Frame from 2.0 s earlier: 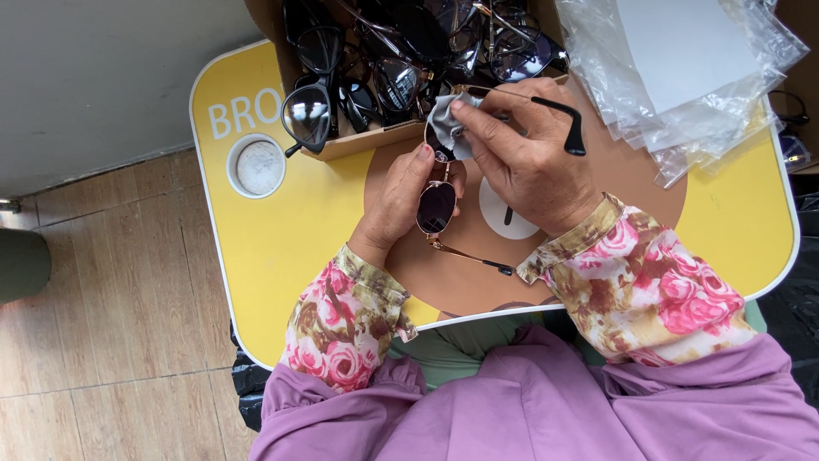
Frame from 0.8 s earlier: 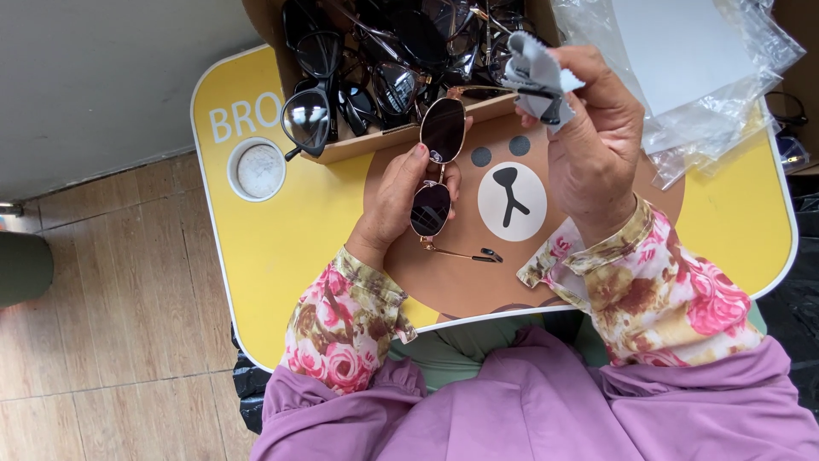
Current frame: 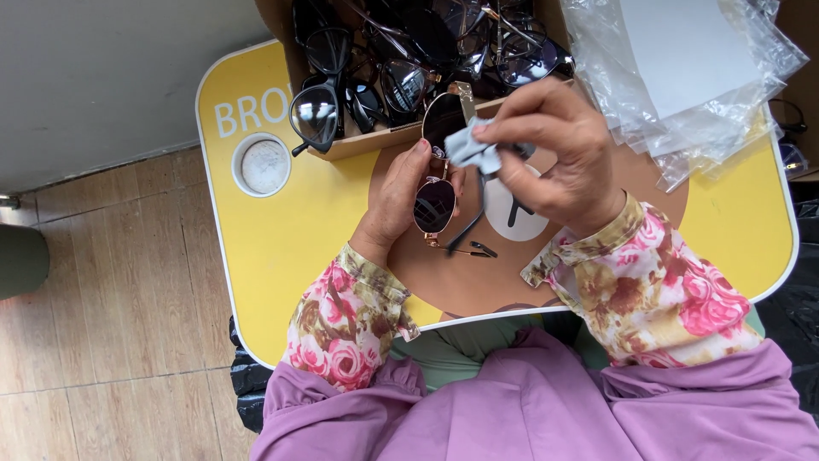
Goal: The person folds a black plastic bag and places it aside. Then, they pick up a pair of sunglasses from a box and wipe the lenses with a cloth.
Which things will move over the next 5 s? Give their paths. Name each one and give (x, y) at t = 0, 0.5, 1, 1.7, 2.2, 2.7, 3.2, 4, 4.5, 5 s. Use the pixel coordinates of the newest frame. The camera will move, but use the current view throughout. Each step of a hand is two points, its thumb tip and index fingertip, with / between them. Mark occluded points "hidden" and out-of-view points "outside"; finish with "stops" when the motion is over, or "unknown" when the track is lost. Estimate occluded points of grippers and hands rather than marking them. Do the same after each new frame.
gold-framed oval sunglasses: (440, 168) (439, 173) (434, 175) (427, 156) (438, 160) (441, 162) (445, 155) (465, 161) (454, 160) (433, 160)
gray cleaning cloth: (471, 146) (445, 157) (440, 160) (510, 204) (491, 187) (489, 162) (487, 159) (491, 173) (484, 162) (496, 140)
left hand: (430, 142)/(455, 180) (423, 139)/(458, 176) (418, 135)/(458, 159) (399, 124)/(455, 148) (417, 137)/(467, 125) (427, 148)/(465, 117) (440, 153)/(455, 115) (437, 145)/(459, 143) (430, 143)/(452, 138) (427, 144)/(452, 147)
right hand: (491, 142)/(479, 131) (462, 150)/(453, 143) (461, 156)/(445, 150) (467, 237)/(489, 221) (462, 183)/(482, 196) (460, 157)/(482, 161) (458, 153)/(470, 155) (474, 141)/(468, 153) (474, 126)/(467, 124) (503, 111)/(497, 103)

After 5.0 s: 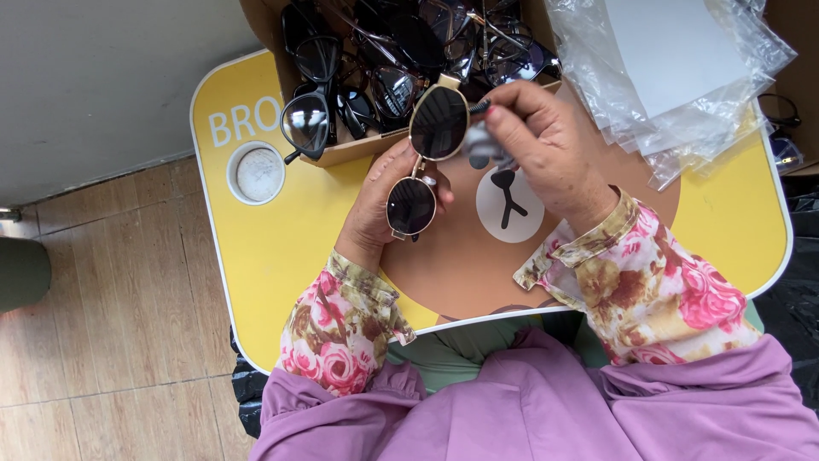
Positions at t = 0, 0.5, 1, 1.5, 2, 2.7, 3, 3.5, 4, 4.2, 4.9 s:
gold-framed oval sunglasses: (424, 165) (439, 168) (445, 177) (433, 172) (441, 172) (439, 161) (436, 164) (439, 172) (442, 171) (437, 167) (433, 167)
gray cleaning cloth: (485, 145) (513, 100) (463, 115) (441, 119) (447, 103) (407, 175) (388, 222) (418, 138) (450, 96) (434, 113) (432, 130)
left hand: (417, 150)/(443, 152) (432, 151)/(445, 159) (443, 158)/(460, 163) (429, 151)/(447, 154) (437, 152)/(454, 156) (430, 149)/(449, 154) (424, 144)/(447, 153) (450, 191)/(454, 143) (435, 149)/(457, 154) (430, 147)/(455, 136) (429, 143)/(457, 139)
right hand: (491, 116)/(485, 107) (508, 113)/(526, 80) (478, 129)/(476, 118) (461, 143)/(451, 125) (458, 127)/(459, 114) (424, 196)/(416, 192) (414, 229)/(404, 231) (443, 156)/(428, 145) (468, 130)/(462, 105) (449, 147)/(444, 132) (448, 154)/(442, 150)

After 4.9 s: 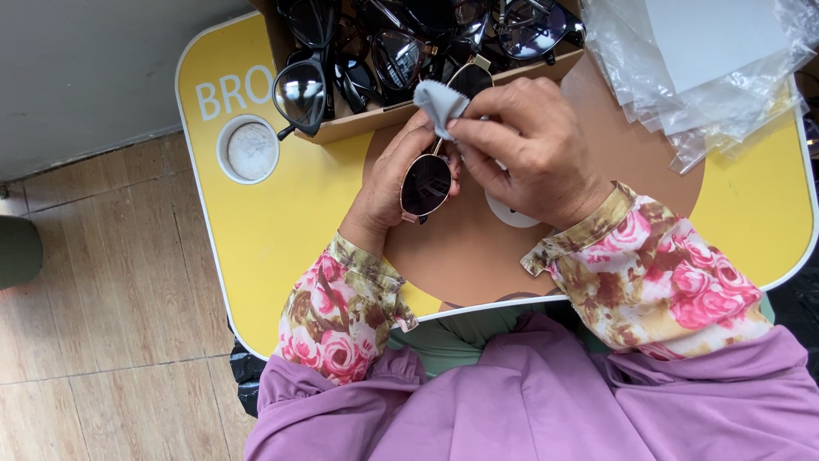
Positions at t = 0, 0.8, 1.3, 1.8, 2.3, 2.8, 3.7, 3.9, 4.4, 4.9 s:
gold-framed oval sunglasses: (439, 146) (447, 150) (446, 156) (488, 175) (541, 213) (552, 240) (582, 269) stops
gray cleaning cloth: (440, 105) (453, 76) (479, 81) (531, 111) (577, 154) (593, 151) (604, 171) stops
stack of clear plastic bags: (700, 67) (700, 67) (700, 67) (700, 67) (700, 67) (700, 67) (700, 47) (713, 56) (720, 67) (720, 67)
white sheet: (715, 36) (715, 36) (715, 36) (715, 36) (715, 36) (715, 36) (694, 11) (699, 12) (678, 17) (676, 10)
left hand: (435, 120)/(466, 115) (439, 126)/(461, 132) (442, 133)/(462, 139) (428, 123)/(479, 139) (470, 219)/(455, 176) (468, 220)/(458, 181) (465, 226)/(453, 187) (462, 224)/(453, 188) (462, 224)/(454, 190) (465, 215)/(465, 198)
right hand: (458, 132)/(451, 127) (471, 103)/(468, 90) (483, 102)/(481, 66) (525, 116)/(516, 95) (562, 140)/(557, 128) (585, 139)/(582, 127) (774, 47)/(804, 10) (707, 85)/(749, 35) (670, 105)/(716, 55) (699, 79)/(690, 74)

